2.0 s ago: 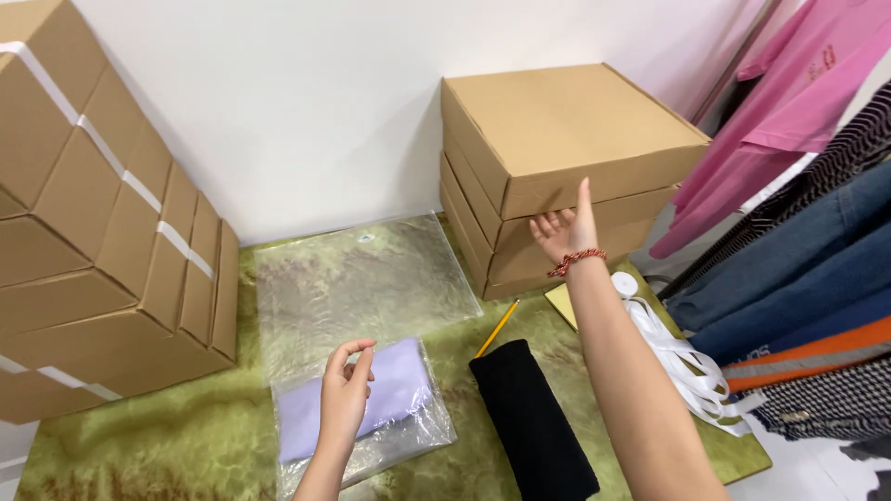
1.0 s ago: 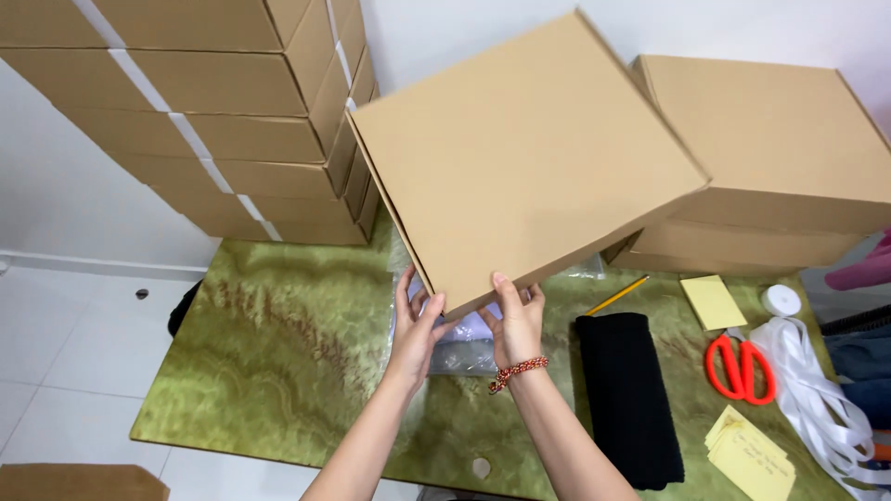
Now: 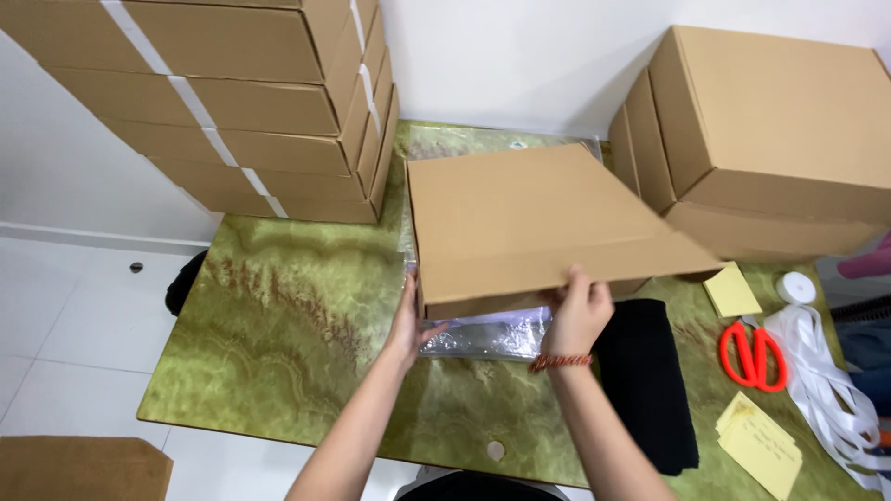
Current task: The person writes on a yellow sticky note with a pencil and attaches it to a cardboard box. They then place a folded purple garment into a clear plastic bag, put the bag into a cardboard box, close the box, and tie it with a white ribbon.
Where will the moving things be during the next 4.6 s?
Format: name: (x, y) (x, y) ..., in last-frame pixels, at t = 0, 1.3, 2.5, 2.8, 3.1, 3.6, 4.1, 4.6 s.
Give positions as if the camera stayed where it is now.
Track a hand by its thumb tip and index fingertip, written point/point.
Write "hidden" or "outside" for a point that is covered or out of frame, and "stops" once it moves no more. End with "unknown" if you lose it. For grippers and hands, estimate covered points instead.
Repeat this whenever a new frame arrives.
brown cardboard mailer box: (536, 230) (516, 176) (501, 186) (511, 173) (506, 176) (505, 179) (505, 174) (518, 211)
purple garment in clear plastic bag: (483, 331) (474, 304) (506, 325) (531, 220) (494, 239) (495, 250) stops
left hand: (410, 269)/(417, 270) (383, 235)/(393, 226) (371, 282)/(390, 284) (401, 289)/(391, 291) (403, 300)/(392, 289) (398, 300)/(391, 290) (400, 298)/(392, 288) (389, 291)/(386, 286)
right hand: (574, 271)/(574, 273) (514, 290)/(540, 302) (574, 312)/(567, 260) (588, 222)/(604, 198) (531, 231)/(546, 211) (574, 173)/(597, 141) (580, 129)/(602, 109) (649, 190)/(662, 189)

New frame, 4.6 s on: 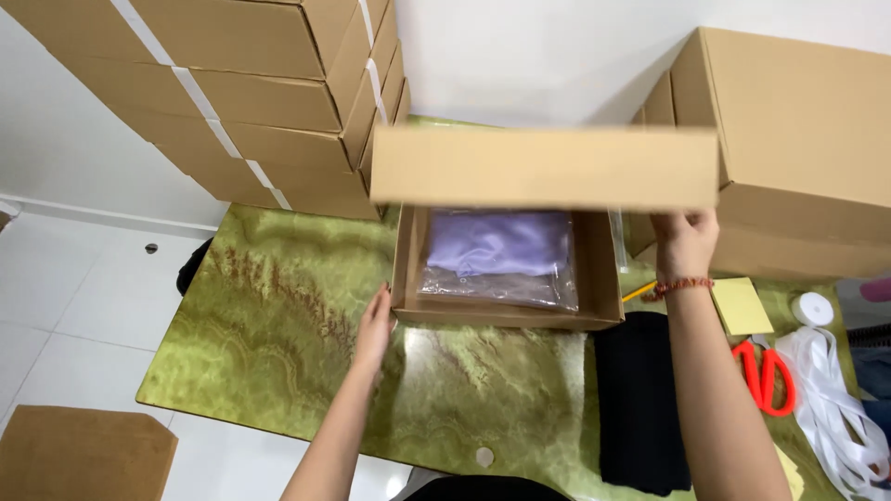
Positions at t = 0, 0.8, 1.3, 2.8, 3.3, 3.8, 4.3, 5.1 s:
brown cardboard mailer box: (522, 216) (505, 250) (510, 237) (520, 175) (523, 184) (495, 252) stops
left hand: (386, 291)/(384, 285) (389, 296)/(386, 289) (361, 262)/(360, 242) (356, 145)/(376, 127) (402, 191)/(375, 153) (389, 283)/(376, 284) (502, 299)/(502, 275) (630, 320)/(640, 325)
right hand: (661, 201)/(675, 200) (619, 346)/(616, 306) (647, 321)/(641, 270) (685, 178)/(690, 151) (631, 210)/(686, 170) (574, 314)/(603, 300) (751, 380)/(775, 377) (809, 339)/(802, 327)

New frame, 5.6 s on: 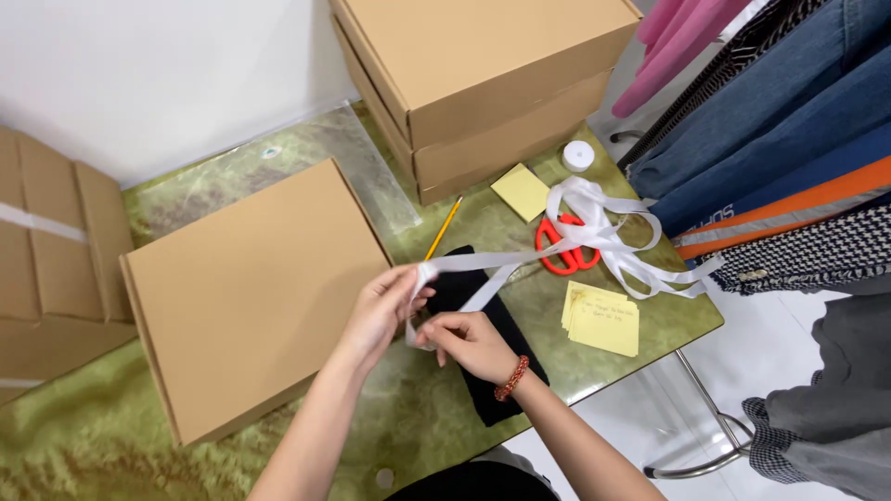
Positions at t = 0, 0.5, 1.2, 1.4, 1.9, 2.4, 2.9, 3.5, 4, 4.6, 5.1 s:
brown cardboard mailer box: (258, 296) (258, 296) (258, 296) (258, 296) (258, 296) (258, 296) (257, 298) (263, 290) (255, 290) (272, 336) (222, 289)
white satin ribbon: (480, 264) (348, 305) (300, 379) (297, 364) (244, 326) (308, 299) (310, 294) (311, 276) (307, 281) (297, 274) (423, 263)
left hand: (417, 273)/(426, 267) (247, 368)/(260, 359) (133, 468)/(201, 445) (74, 494)/(146, 485) outside (105, 413)/(80, 406) (146, 395)/(142, 381) (128, 354)/(136, 340) (118, 366)/(137, 342) (121, 440)/(99, 406) (122, 418)/(100, 404)
right hand: (427, 328)/(422, 344) (391, 254)/(386, 248) (185, 373)/(184, 353) (303, 271)/(308, 279) (387, 190)/(390, 191) (427, 224)/(459, 229) (368, 259)/(379, 222) (361, 235)/(375, 230) (388, 230)/(374, 241) (416, 263)/(411, 248) (385, 267)/(386, 257)

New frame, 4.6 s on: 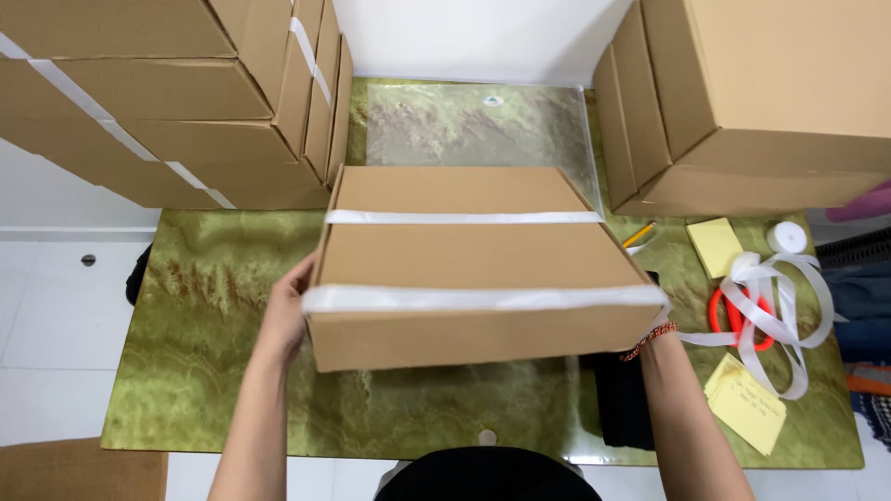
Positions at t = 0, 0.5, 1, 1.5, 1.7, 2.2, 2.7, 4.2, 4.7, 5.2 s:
brown cardboard mailer box: (476, 267) (471, 210) (470, 208) (466, 221) stops
white satin ribbon: (466, 218) (600, 278) (597, 274) (593, 281) (596, 284) (395, 129) (425, 237) (428, 370) (445, 351) (395, 340)
left hand: (335, 292)/(325, 254) (353, 275)/(333, 254) (319, 261)/(317, 237) (297, 242)/(303, 240) (306, 255)/(305, 250) (103, 198)/(128, 198) (210, 398)/(233, 404) (295, 187)/(294, 163) (304, 139)/(313, 141) (303, 51)/(307, 48)
right hand: (613, 265)/(606, 249) (591, 255)/(595, 247) (608, 243)/(610, 231) (605, 247)/(610, 237) (600, 243)/(604, 237) (614, 257)/(618, 250) (620, 248)/(621, 245) (678, 271)/(669, 274) (669, 258)/(724, 297) (325, 99)/(338, 68)

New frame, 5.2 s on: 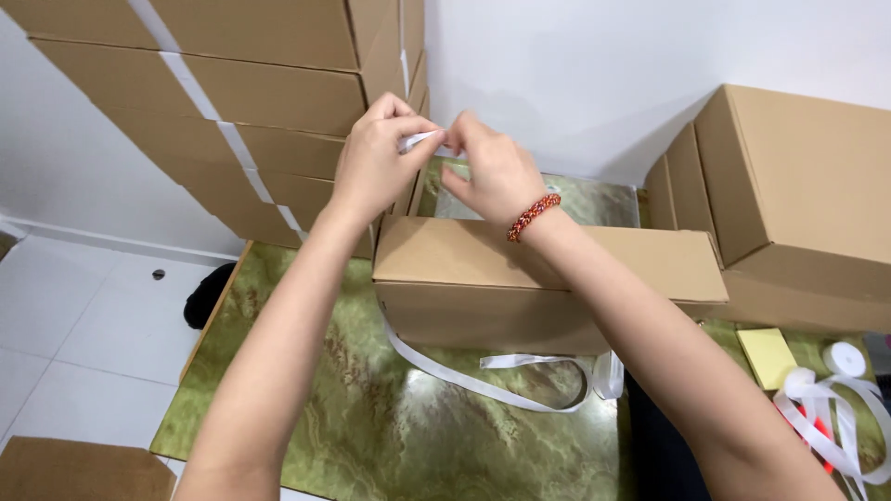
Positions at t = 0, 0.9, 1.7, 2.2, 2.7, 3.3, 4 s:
white satin ribbon: (466, 383) (515, 211) (469, 378) (475, 387) (478, 392) (503, 386) (497, 347)
left hand: (438, 139)/(441, 137) (392, 218)/(395, 210) (358, 292)/(378, 307) (368, 318)/(380, 321) (359, 313)/(371, 314) (441, 338)/(445, 334) (494, 347)/(489, 341)
right hand: (442, 174)/(459, 153) (653, 219)/(634, 215) (648, 336)/(644, 332) (640, 350)/(628, 348) (673, 338)/(666, 339) (601, 339)/(586, 338) (511, 336)/(512, 346)

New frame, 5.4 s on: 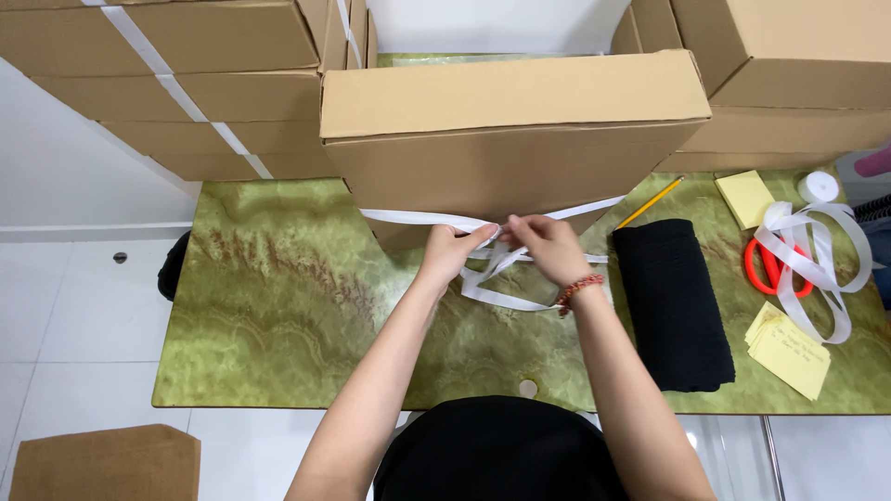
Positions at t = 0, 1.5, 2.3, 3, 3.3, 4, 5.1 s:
white satin ribbon: (498, 239) (494, 238) (488, 226) (492, 215) (495, 212) (500, 199) (503, 188)
left hand: (502, 228)/(494, 228) (478, 245)/(470, 239) (476, 211)/(474, 228) (511, 125)/(526, 139) (485, 112)/(538, 122) (500, 90)/(524, 57) (504, 63)/(513, 45)
right hand: (505, 219)/(504, 228) (504, 225)/(514, 224) (502, 233)/(505, 233) (490, 233)/(489, 237) (489, 239)/(489, 248) (480, 248)/(482, 255) (471, 248)/(465, 255)

